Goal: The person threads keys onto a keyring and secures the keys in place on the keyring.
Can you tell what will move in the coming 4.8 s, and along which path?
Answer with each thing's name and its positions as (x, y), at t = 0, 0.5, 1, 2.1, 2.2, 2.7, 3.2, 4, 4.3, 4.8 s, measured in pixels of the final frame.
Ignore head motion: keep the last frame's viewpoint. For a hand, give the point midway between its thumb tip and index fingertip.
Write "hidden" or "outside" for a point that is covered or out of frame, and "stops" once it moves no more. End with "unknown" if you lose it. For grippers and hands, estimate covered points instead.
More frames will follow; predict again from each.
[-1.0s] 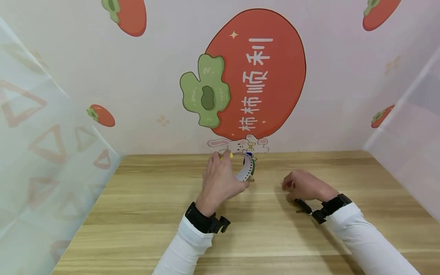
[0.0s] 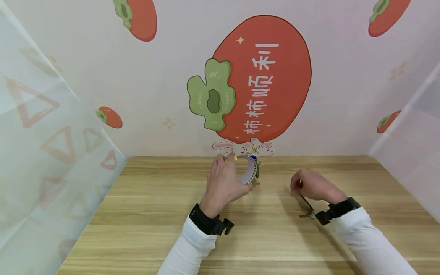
key with black tag: (307, 204) (289, 184) (279, 168) (277, 174) (272, 176) stops
right hand: (292, 194) (288, 174) (277, 158) (268, 161) stops

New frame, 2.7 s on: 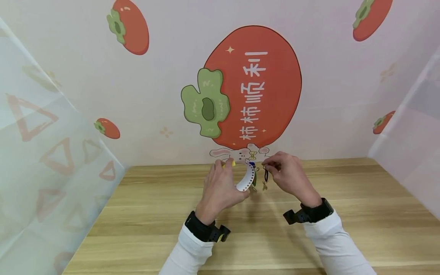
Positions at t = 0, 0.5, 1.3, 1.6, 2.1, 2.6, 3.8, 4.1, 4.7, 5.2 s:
key with black tag: (266, 176) (265, 177) (265, 178) (266, 178) (266, 179) (265, 179) (259, 181) stops

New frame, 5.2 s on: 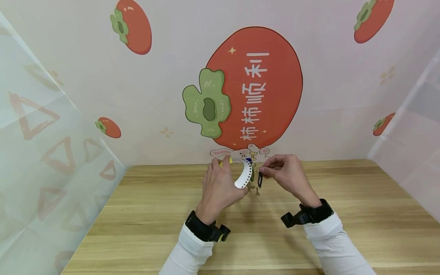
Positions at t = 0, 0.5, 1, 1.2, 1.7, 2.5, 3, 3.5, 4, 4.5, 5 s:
key with black tag: (260, 181) (260, 181) (260, 182) (259, 184) (259, 183) (256, 180) (257, 181) (257, 184) (255, 186) stops
right hand: (259, 171) (259, 171) (258, 172) (258, 174) (259, 175) (256, 171) (256, 171) (256, 172) (253, 175) stops

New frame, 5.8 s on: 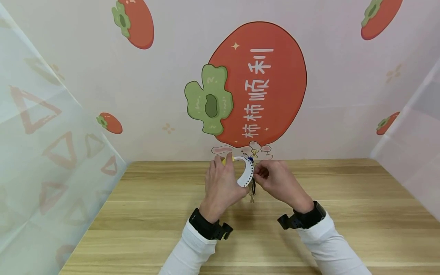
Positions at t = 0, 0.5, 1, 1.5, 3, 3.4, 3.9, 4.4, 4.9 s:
key with black tag: (253, 188) (252, 186) (250, 184) stops

